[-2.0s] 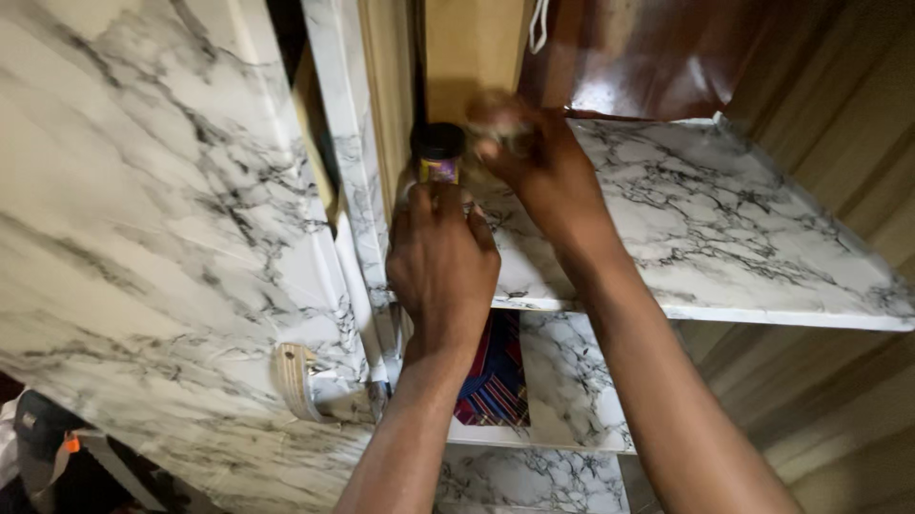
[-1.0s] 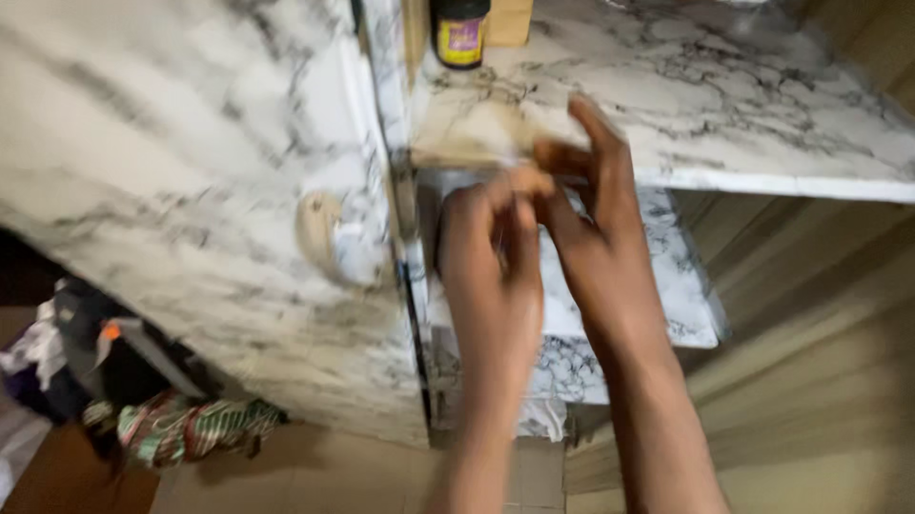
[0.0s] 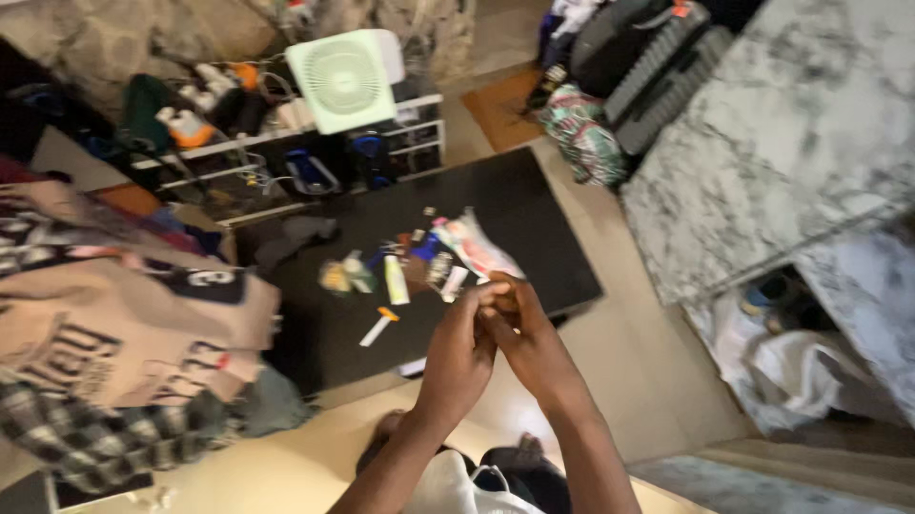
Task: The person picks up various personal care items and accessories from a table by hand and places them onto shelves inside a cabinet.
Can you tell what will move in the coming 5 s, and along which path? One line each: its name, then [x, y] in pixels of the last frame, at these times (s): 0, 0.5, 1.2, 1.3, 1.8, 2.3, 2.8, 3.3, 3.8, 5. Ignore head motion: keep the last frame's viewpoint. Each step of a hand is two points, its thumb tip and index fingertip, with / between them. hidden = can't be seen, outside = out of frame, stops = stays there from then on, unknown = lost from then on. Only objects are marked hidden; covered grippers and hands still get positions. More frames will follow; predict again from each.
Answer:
clear container with yellow contents: [335, 277] [335, 277] [335, 277] [358, 197] [345, 203] [400, 185] [856, 271] outside outside outside
green pump bottle: [359, 273] [359, 273] [359, 273] [378, 194] [358, 201] [431, 185] outside outside outside outside
left hand: [491, 332]/[500, 291] [333, 350]/[331, 310] [407, 265]/[366, 234] [409, 258]/[373, 228] [379, 265]/[363, 246] [437, 274]/[412, 228] [704, 316]/[686, 217] outside outside outside
right hand: [491, 318]/[492, 283] [357, 343]/[357, 318] [424, 262]/[436, 231] [421, 258]/[432, 232] [382, 273]/[390, 244] [445, 286]/[476, 246] [728, 354]/[760, 317] outside outside outside

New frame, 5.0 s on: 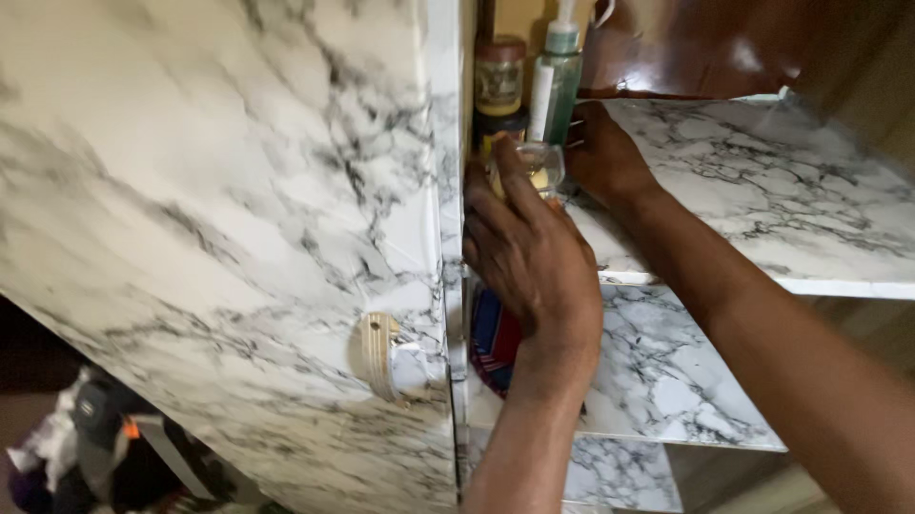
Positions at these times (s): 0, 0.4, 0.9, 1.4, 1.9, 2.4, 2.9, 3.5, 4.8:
clear container with yellow contents: [529, 171] [512, 172] [517, 186] [508, 189] [516, 189] [504, 180] hidden hidden hidden
left hand: [546, 197]/[493, 137] [539, 202]/[498, 141] [568, 261]/[540, 191] [573, 282]/[544, 218] [569, 303]/[551, 227] [587, 342]/[551, 269] outside outside outside
right hand: [553, 141]/[567, 107] [561, 192]/[550, 155] [540, 190]/[538, 127] [534, 193]/[536, 147] [532, 199]/[526, 141] [528, 179]/[549, 169] outside outside outside

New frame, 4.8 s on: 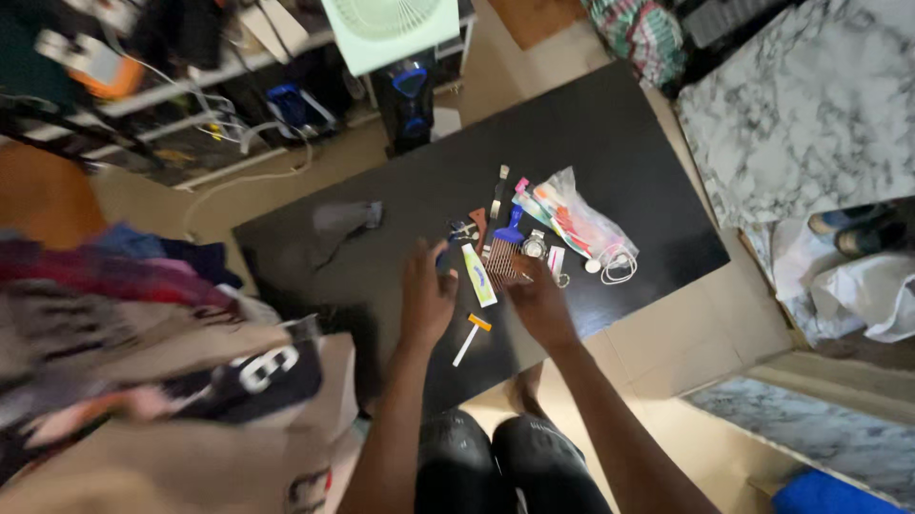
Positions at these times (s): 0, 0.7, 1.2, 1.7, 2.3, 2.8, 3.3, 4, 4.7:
blue and brown afro combs: [503, 246] [503, 246] [510, 180] [503, 188] [536, 208] [432, 238] [432, 260] [621, 259] hidden
orange and white razor: [470, 338] [470, 338] [470, 338] [470, 338] [470, 338] [470, 338] [486, 232] [444, 275] hidden
left hand: [459, 276]/[445, 243] [484, 268]/[472, 220] [483, 265]/[471, 219] [487, 259]/[470, 219] [474, 233]/[454, 206] [405, 249]/[410, 250] [415, 267]/[419, 262] [549, 249]/[536, 230] outside
right hand: [513, 286]/[519, 258] [498, 251]/[513, 222] [500, 229]/[524, 199] [494, 246]/[509, 209] [529, 254]/[531, 242] [509, 287]/[508, 282] [504, 272]/[520, 266] [621, 298]/[596, 300] outside

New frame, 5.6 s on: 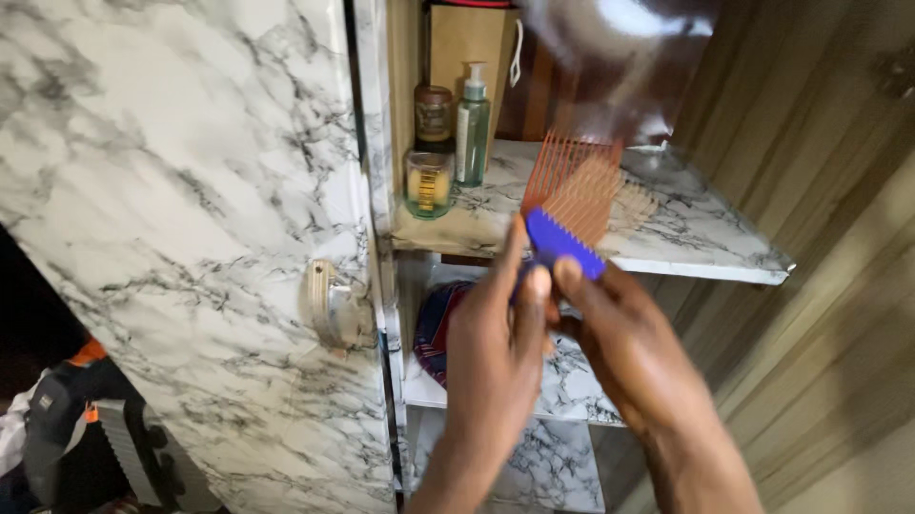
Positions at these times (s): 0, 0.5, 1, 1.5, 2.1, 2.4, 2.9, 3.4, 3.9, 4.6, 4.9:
blue and brown afro combs: [569, 217] [551, 62] outside outside outside outside hidden hidden hidden hidden hidden
left hand: [541, 280]/[514, 218] [554, 165]/[526, 70] [524, 22]/outside [528, 48]/outside [515, 54]/[503, 18] [502, 53]/[489, 32] [521, 194]/[522, 182] outside outside unknown
right hand: [565, 270]/[535, 266] [565, 70]/[543, 83] outside outside outside outside [556, 134]/[548, 115] [453, 423]/[438, 403] outside outside outside

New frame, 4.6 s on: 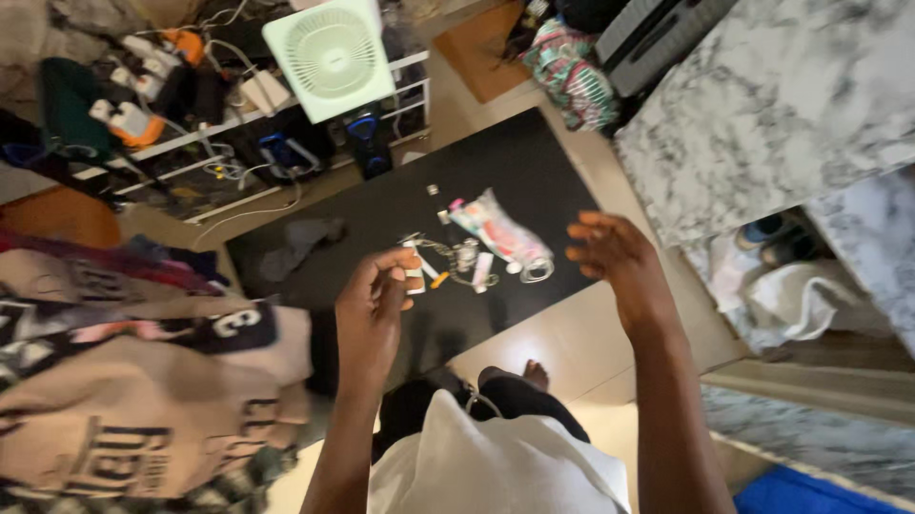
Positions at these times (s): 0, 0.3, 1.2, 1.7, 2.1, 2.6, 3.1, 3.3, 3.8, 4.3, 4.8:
orange and white razor: [430, 273] [430, 273] [430, 273] [430, 273] [436, 255] [392, 272] [397, 280] [392, 297] [402, 289] [415, 279] [431, 266]
green-white tube and blue razor: [413, 267] [413, 267] [405, 232] [406, 240] [386, 281] [370, 278] [382, 276] [378, 293] [405, 284] [403, 297] [415, 255]
grey sock: [300, 246] [300, 246] [300, 246] [300, 246] [300, 246] [300, 246] [300, 246] [300, 246] [318, 271] [475, 248] [479, 281]
beaded rosary: hidden [449, 263] [449, 263] [449, 242] [421, 232] [434, 196] [434, 196] [434, 196] [434, 196] [434, 196] hidden
left hand: [402, 267]/[409, 254] [360, 270]/[367, 258] [416, 247]/[388, 216] [400, 257]/[389, 242] [383, 287]/[370, 281] [378, 279]/[387, 286] [392, 277]/[395, 279] [387, 293]/[393, 296] [414, 297]/[406, 296] [410, 302]/[401, 293] [442, 286]/[456, 268]
right hand: [592, 241]/[584, 218] [490, 233]/[475, 219] [416, 278]/[428, 252] [423, 288]/[421, 254] [432, 266]/[428, 253] [390, 294]/[407, 265] [406, 280]/[409, 253] [401, 273]/[405, 262] [366, 249]/[352, 233] [487, 255]/[483, 240] [495, 298]/[509, 255]

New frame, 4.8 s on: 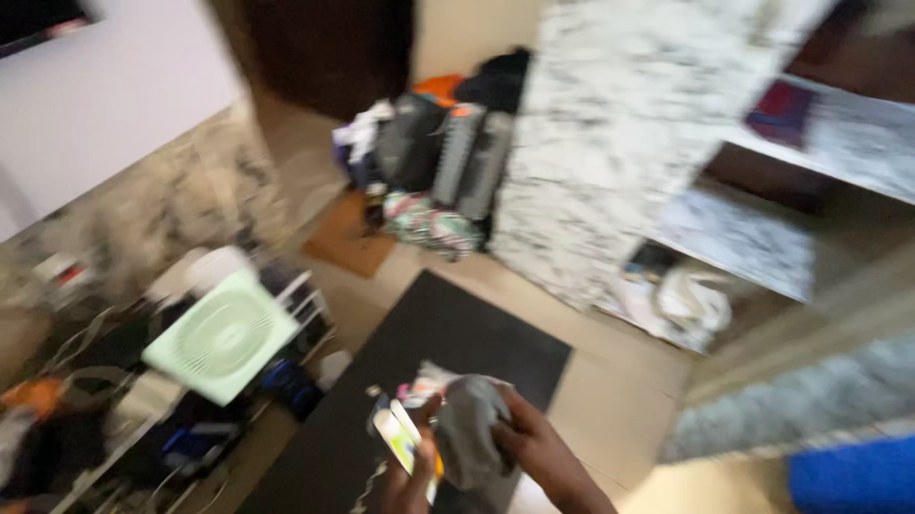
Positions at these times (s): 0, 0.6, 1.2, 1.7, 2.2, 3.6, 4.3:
orange and white razor: [417, 440] [715, 393] outside [896, 133] [871, 118] outside outside
green-white tube and blue razor: [399, 440] [653, 388] [853, 271] [845, 152] [831, 131] outside outside
grey sock: [472, 428] [823, 417] outside outside outside hidden hidden
left hand: [441, 455]/[443, 428] [696, 405]/[696, 406] outside/[905, 278] [891, 146]/[875, 156] [869, 125]/[856, 132] outside outside
right hand: [497, 437]/[484, 389] [777, 416]/[754, 394] outside outside [911, 132]/outside outside outside

